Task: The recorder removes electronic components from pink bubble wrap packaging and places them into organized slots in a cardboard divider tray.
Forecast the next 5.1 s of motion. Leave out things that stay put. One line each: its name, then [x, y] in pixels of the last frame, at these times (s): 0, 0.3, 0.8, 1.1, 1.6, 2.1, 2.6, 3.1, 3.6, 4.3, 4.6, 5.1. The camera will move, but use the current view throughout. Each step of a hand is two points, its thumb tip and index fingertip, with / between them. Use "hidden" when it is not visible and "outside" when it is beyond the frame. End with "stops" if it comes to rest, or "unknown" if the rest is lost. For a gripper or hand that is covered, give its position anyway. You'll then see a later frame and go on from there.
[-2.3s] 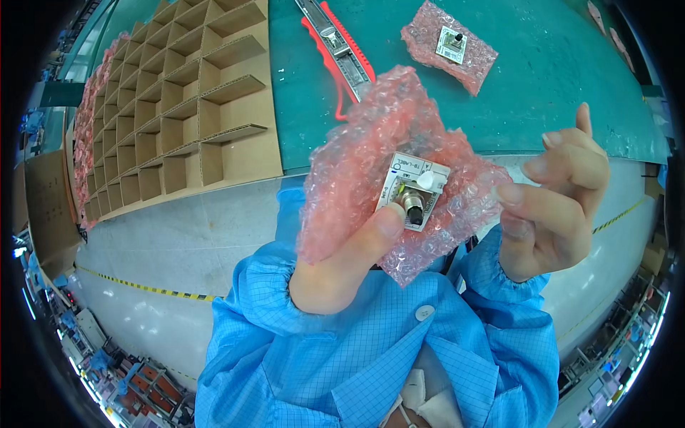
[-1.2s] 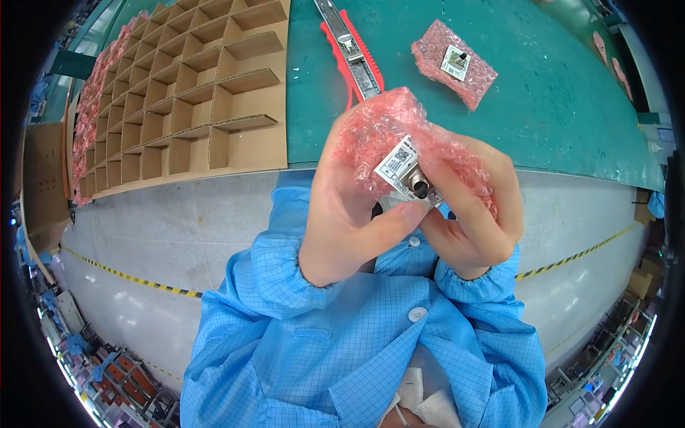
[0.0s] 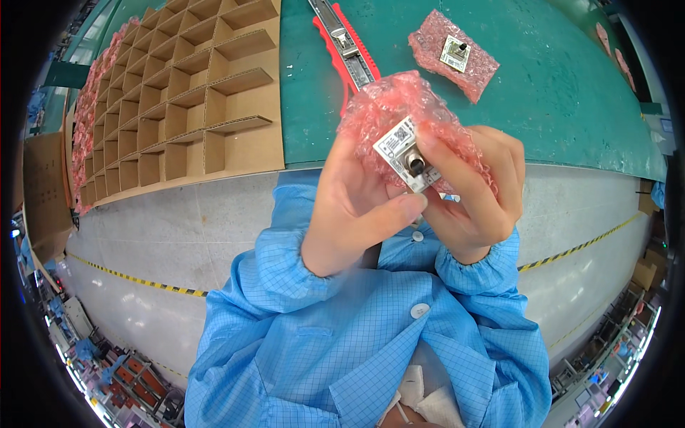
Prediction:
small circuit board with knob: [409, 156] [404, 155] [424, 170] [415, 166] [413, 161] [408, 155] [416, 164] [417, 166] [416, 165] [429, 171] [429, 175] [407, 164]
pink bubble wrap pouch: [412, 134] [404, 134] [418, 143] [409, 140] [406, 138] [399, 137] [404, 142] [407, 141] [413, 136] [415, 153] [415, 158] [403, 143]
left hand: [433, 208]/[398, 97] [419, 204]/[385, 94] [408, 201]/[395, 103] [398, 188]/[389, 99] [399, 188]/[391, 98] [398, 181]/[386, 96] [404, 192]/[393, 94] [409, 202]/[394, 96] [413, 201]/[396, 94] [407, 183]/[405, 95] [400, 183]/[406, 102] [401, 185]/[396, 96]
right hand: [425, 172]/[420, 135] [434, 194]/[427, 137] [441, 187]/[443, 155] [432, 175]/[437, 164] [432, 171]/[432, 157] [422, 165]/[425, 156] [429, 173]/[428, 152] [430, 179]/[431, 159] [451, 178]/[441, 155] [440, 176]/[439, 157] [440, 171]/[437, 151] [446, 178]/[438, 156]

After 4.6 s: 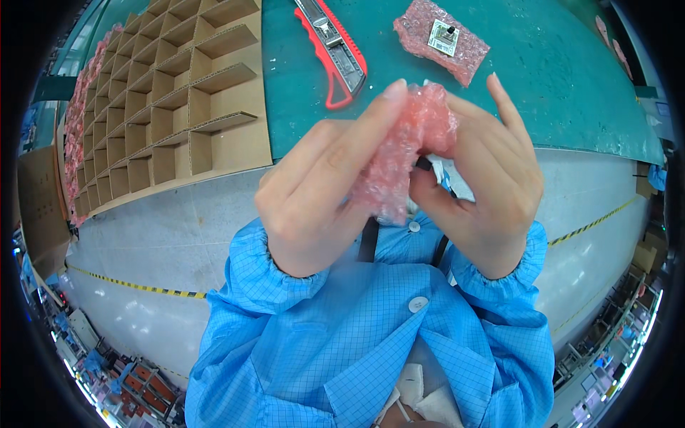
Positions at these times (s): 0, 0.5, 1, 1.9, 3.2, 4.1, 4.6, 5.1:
small circuit board with knob: [421, 162] [397, 152] [402, 146] [396, 150] [377, 131] [407, 162] [427, 176] [501, 144]
pink bubble wrap pouch: [405, 144] [391, 130] [391, 130] [400, 125] [384, 126] [415, 152] [408, 142] [404, 164]
left hand: [392, 172]/[390, 86] [393, 174]/[380, 81] [390, 163]/[386, 78] [391, 170]/[383, 84] [392, 194]/[377, 85] [408, 223]/[383, 107] [364, 145]/[417, 123] [363, 205]/[406, 138]
right hand: [432, 158]/[428, 136] [440, 164]/[429, 141] [428, 155]/[421, 127] [423, 161]/[429, 136] [543, 169]/[535, 166] [474, 169]/[540, 93] [424, 197]/[442, 163] [492, 143]/[456, 107]

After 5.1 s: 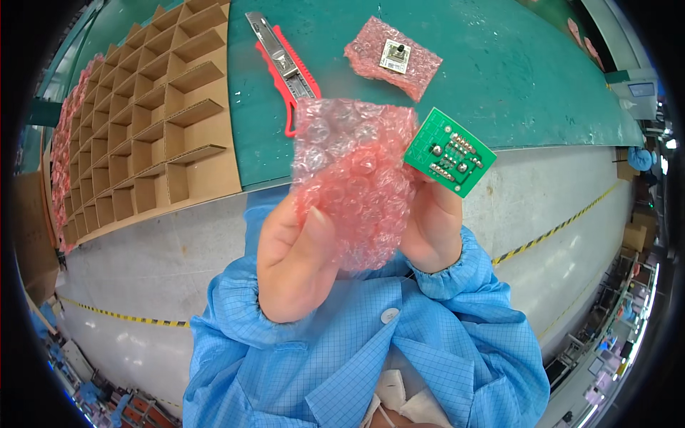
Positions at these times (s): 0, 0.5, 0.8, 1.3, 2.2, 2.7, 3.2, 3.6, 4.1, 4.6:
small circuit board with knob: [449, 152] [446, 160] [451, 162] [355, 159] outside outside stops
pink bubble wrap pouch: [353, 182] [339, 181] [339, 184] [352, 149] outside outside stops
pink bubble wrap pouch: hidden hidden hidden hidden hidden hidden [94, 79] [92, 79] [90, 83] [382, 194]
left hand: [312, 222]/[352, 158] [277, 237]/[328, 166] [270, 242]/[327, 172] [310, 186]/[356, 111] [82, 190]/[83, 168] [100, 87]/[91, 92] [87, 86]/[85, 89] [99, 85]/[88, 86] [90, 102]/[83, 92] [326, 208]/[342, 152]
right hand: [441, 152]/[404, 122] [434, 163]/[402, 136] [445, 164]/[412, 137] [387, 166]/[394, 146] outside [527, 25]/[514, 10] [535, 94]/[523, 79] [503, 101]/[488, 91] [497, 105]/[482, 95] [400, 193]/[382, 99]

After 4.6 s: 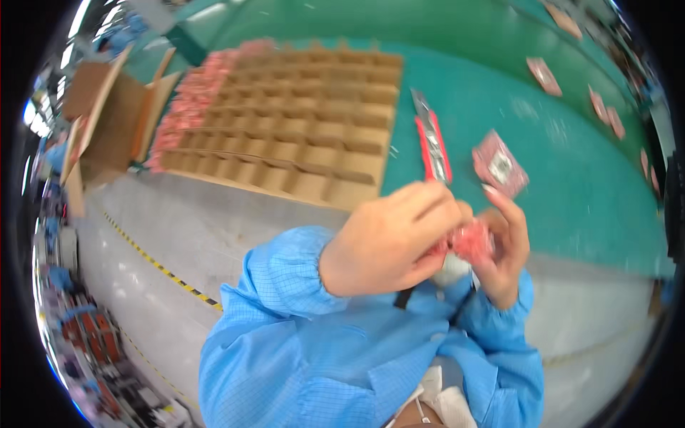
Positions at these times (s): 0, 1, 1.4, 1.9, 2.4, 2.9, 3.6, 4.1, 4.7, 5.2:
small circuit board with knob: hidden [455, 234] [450, 234] [446, 236] [449, 235] [451, 233] [462, 235] [462, 234] [449, 255] [449, 244]
pink bubble wrap pouch: [466, 242] [457, 239] [450, 238] [448, 238] [449, 238] [448, 244] [453, 242] [457, 242] [450, 245] [450, 227]
left hand: [434, 239]/[459, 211] [438, 215]/[460, 202] [429, 211]/[451, 202] [426, 212]/[461, 214] [440, 236]/[455, 214] [426, 215]/[459, 215] [431, 222]/[464, 215] [445, 231]/[469, 210] [428, 227]/[461, 218] [432, 222]/[473, 222]
right hand: [474, 245]/[481, 192] [478, 251]/[479, 233] [447, 262]/[466, 217] [459, 253]/[466, 232] [473, 256]/[474, 220] [455, 257]/[470, 241] [484, 239]/[486, 231] [475, 245]/[483, 237] [436, 268]/[426, 287] [435, 268]/[437, 275]

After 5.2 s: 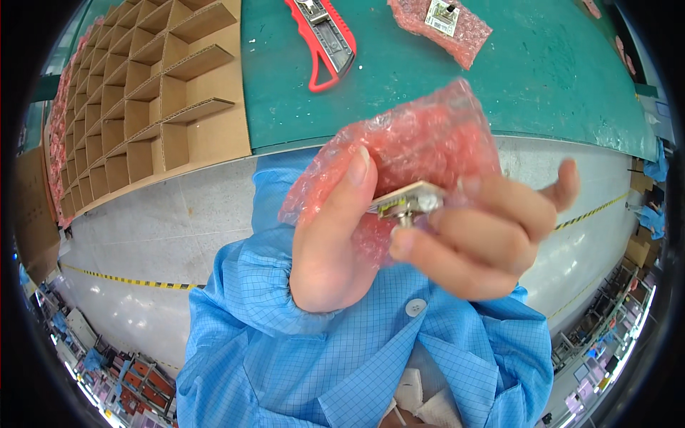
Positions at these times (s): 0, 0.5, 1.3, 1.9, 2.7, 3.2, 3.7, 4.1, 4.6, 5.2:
small circuit board with knob: [407, 201] [488, 156] [500, 154] [445, 176] outside outside outside stops
pink bubble wrap pouch: [396, 166] [391, 163] [403, 163] [413, 163] outside outside outside stops
left hand: [348, 158]/[445, 122] [355, 178]/[400, 125] unknown
right hand: [392, 233]/[400, 246] [489, 140]/[467, 136] [499, 152]/[464, 126] [481, 182]/[481, 161] outside outside [565, 1]/outside [567, 56]/[560, 43] [529, 57]/[522, 47] [523, 73]/[514, 47]

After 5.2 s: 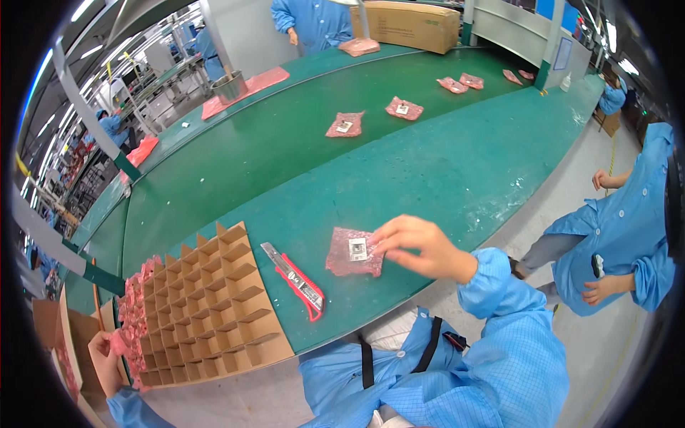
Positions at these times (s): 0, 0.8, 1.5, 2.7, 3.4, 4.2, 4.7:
pink bubble wrap pouch: [119, 343] [340, 307] [353, 323] [363, 330] [358, 332] [355, 323] [355, 327]
left hand: [121, 343]/[116, 342] [345, 315]/[346, 279] [343, 320]/[358, 294] [342, 331]/[352, 300] [347, 340]/[352, 301] [347, 323]/[356, 304] [350, 328]/[357, 312]
right hand: [388, 257]/[375, 252] [361, 316]/[345, 296] [371, 300]/[361, 297] [378, 326]/[378, 315] [372, 339]/[361, 321] [368, 337]/[362, 329] [375, 341]/[361, 333]

